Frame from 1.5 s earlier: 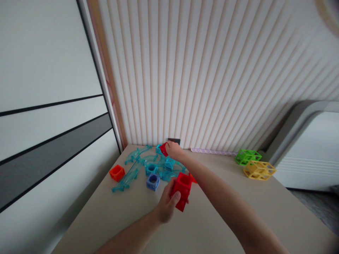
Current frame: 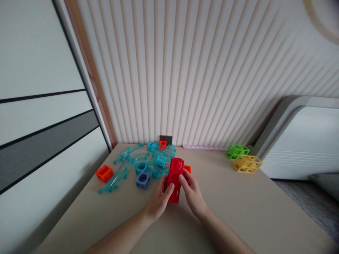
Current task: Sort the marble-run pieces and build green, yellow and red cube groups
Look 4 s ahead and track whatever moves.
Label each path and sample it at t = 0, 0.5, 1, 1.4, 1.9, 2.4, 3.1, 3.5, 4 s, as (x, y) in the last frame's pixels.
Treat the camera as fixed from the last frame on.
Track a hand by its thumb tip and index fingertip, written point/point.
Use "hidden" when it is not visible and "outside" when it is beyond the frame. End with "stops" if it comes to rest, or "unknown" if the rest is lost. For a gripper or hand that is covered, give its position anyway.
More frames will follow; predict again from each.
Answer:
red two-cube stack: (174, 188) (170, 191) (169, 194) (168, 195) (169, 197) (168, 199) (170, 193) stops
red cube: (177, 167) (173, 170) stops
left hand: (174, 181)/(176, 179) (168, 178)/(168, 171) (166, 178)/(169, 172) (162, 174)/(170, 173) (166, 176)/(174, 174) (167, 176)/(172, 176) (167, 178)/(171, 172) (165, 178)/(170, 174) (166, 179)/(171, 170)
right hand: (179, 175)/(174, 168) (176, 179)/(171, 171) (176, 180)/(170, 174) (177, 178)/(172, 179) (177, 178)/(173, 172) (175, 180)/(170, 177) (175, 182)/(172, 177) (173, 187)/(173, 176) (175, 184)/(172, 173)

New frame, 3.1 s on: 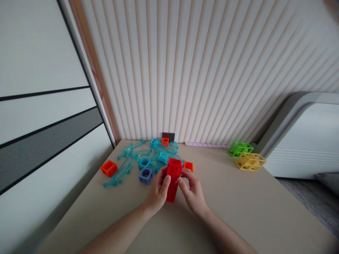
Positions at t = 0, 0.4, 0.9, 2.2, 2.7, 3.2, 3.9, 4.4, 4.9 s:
red two-cube stack: (172, 188) (172, 188) (173, 187) (179, 184) (172, 175) (176, 176) (176, 174) (178, 171) (187, 163)
red cube: (174, 167) (173, 167) (174, 166) (182, 162) (173, 155) (175, 155) (177, 154) (178, 152) (190, 150)
left hand: (170, 174)/(173, 168) (168, 174)/(173, 170) (169, 175)/(173, 166) (174, 177)/(175, 164) (166, 170)/(162, 158) (171, 173)/(169, 161) (173, 174)/(172, 165) (169, 173)/(172, 163) (176, 179)/(176, 166)
right hand: (177, 177)/(175, 173) (175, 182)/(175, 171) (177, 180)/(175, 169) (185, 168)/(179, 167) (177, 175)/(172, 173) (180, 173)/(175, 169) (180, 173)/(176, 168) (173, 182)/(178, 164) (186, 172)/(191, 159)

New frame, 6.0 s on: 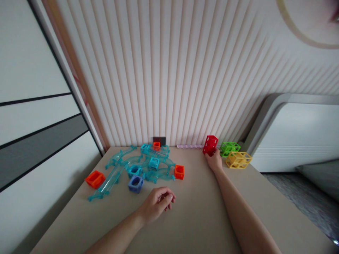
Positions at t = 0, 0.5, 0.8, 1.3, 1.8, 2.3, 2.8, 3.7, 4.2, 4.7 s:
orange cube: (179, 172) (179, 172) (179, 172) (179, 172) (178, 172) (180, 172) (182, 170) (165, 188) (172, 193) (180, 195)
left hand: (175, 194)/(175, 202) (174, 195)/(175, 200) (174, 194)/(174, 200) (173, 193)/(174, 198) (174, 194)/(175, 194) (172, 191)/(170, 172) (172, 190)/(168, 174) (169, 188)/(170, 175) (148, 193)/(151, 182) (95, 185)/(94, 177)

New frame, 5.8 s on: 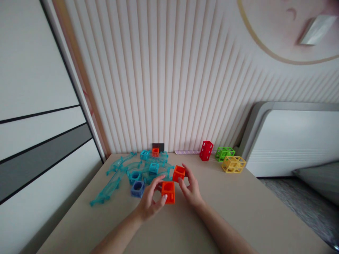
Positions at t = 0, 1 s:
orange cube: (179, 174) (170, 181)
right hand: (179, 177)/(182, 165) (172, 183)/(170, 170)

